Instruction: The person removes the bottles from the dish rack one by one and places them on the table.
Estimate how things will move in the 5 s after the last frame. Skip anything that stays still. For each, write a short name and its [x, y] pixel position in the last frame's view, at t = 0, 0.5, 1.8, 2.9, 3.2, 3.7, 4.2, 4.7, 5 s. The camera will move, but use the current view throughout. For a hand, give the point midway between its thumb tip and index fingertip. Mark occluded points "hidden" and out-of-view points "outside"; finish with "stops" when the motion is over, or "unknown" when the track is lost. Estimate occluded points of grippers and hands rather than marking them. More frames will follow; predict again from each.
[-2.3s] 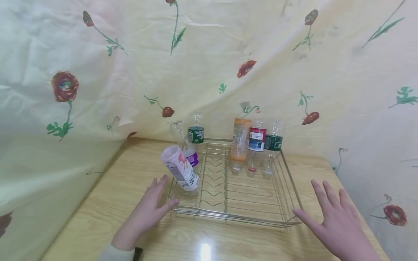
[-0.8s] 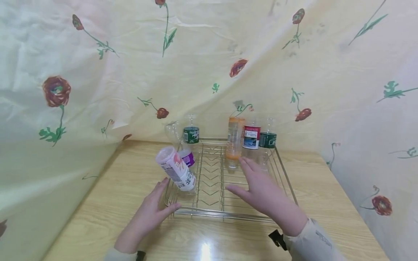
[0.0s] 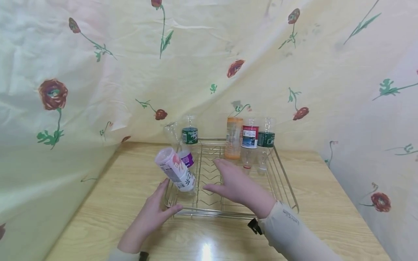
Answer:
pink and white label tea bottle: [176, 171] [176, 171] [175, 170] [175, 170] [175, 169] [176, 164] [178, 157] [184, 152] [188, 151]
right hand: [215, 172] [202, 175] [190, 183] [188, 182] [187, 181] [187, 177] [187, 169] [193, 164] [197, 162]

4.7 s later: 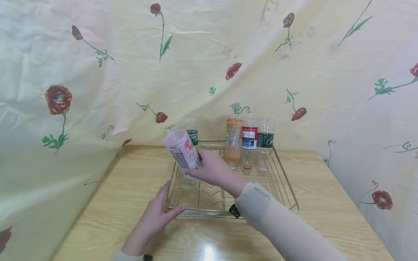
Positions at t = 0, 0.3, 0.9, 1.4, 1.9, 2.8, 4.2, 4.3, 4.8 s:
pink and white label tea bottle: [184, 153] [188, 152] [198, 152] [208, 153] [217, 158] [228, 168] [234, 177] [234, 177] [234, 180]
right hand: [193, 165] [198, 163] [209, 163] [220, 164] [228, 168] [240, 175] [250, 182] stops

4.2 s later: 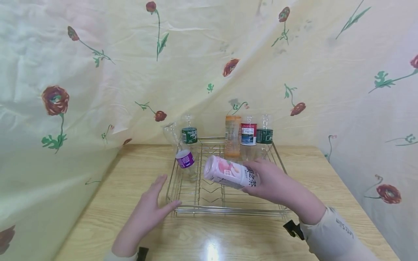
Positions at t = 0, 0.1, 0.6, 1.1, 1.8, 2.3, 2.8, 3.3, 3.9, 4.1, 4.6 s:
pink and white label tea bottle: [233, 173] [233, 173] [233, 177] [230, 180] [227, 184] [226, 187] [225, 191] [224, 190] [216, 184] [211, 182] [197, 173]
left hand: [180, 187] [181, 186] [192, 182] [204, 180] [222, 183] [224, 192] [221, 196] [219, 193] [209, 190] [206, 189] [192, 183]
right hand: [249, 178] [249, 179] [249, 180] [247, 182] [243, 187] [238, 192] [237, 194] [235, 190] [249, 180] [253, 179] [268, 181]

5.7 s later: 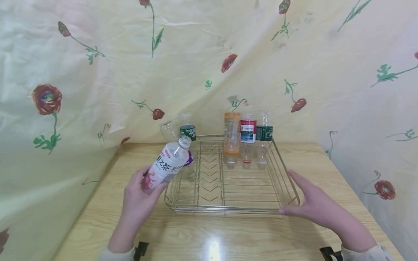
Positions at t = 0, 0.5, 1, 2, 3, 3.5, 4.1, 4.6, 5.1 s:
pink and white label tea bottle: [167, 165] [159, 166] [149, 167] [142, 169] [137, 170] [134, 173] [134, 175] stops
left hand: [166, 176] [159, 176] [152, 176] [147, 177] [146, 179] [144, 181] [144, 184] [144, 185] [139, 177]

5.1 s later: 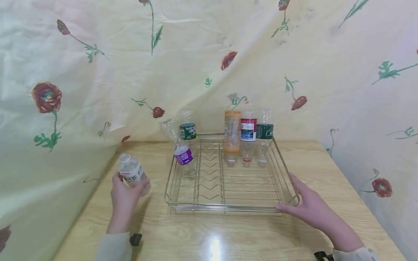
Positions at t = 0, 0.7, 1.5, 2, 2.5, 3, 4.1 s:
left hand: [140, 176] [134, 167] [138, 157] [150, 154] [159, 152] [165, 152] [174, 150]

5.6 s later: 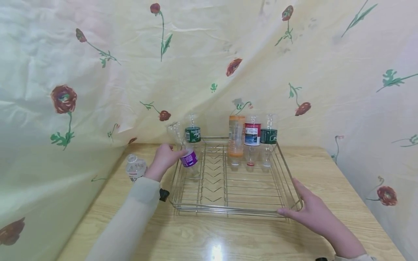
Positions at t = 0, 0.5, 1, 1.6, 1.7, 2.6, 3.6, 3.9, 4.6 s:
clear bottle with purple label: [185, 149] [185, 149] [185, 148] [185, 148] [185, 148] [184, 144] [186, 144] [190, 145] [198, 149]
left hand: [186, 148] [188, 148] [194, 147] [193, 147] [193, 147] [193, 144] [194, 144] [197, 147] [202, 156]

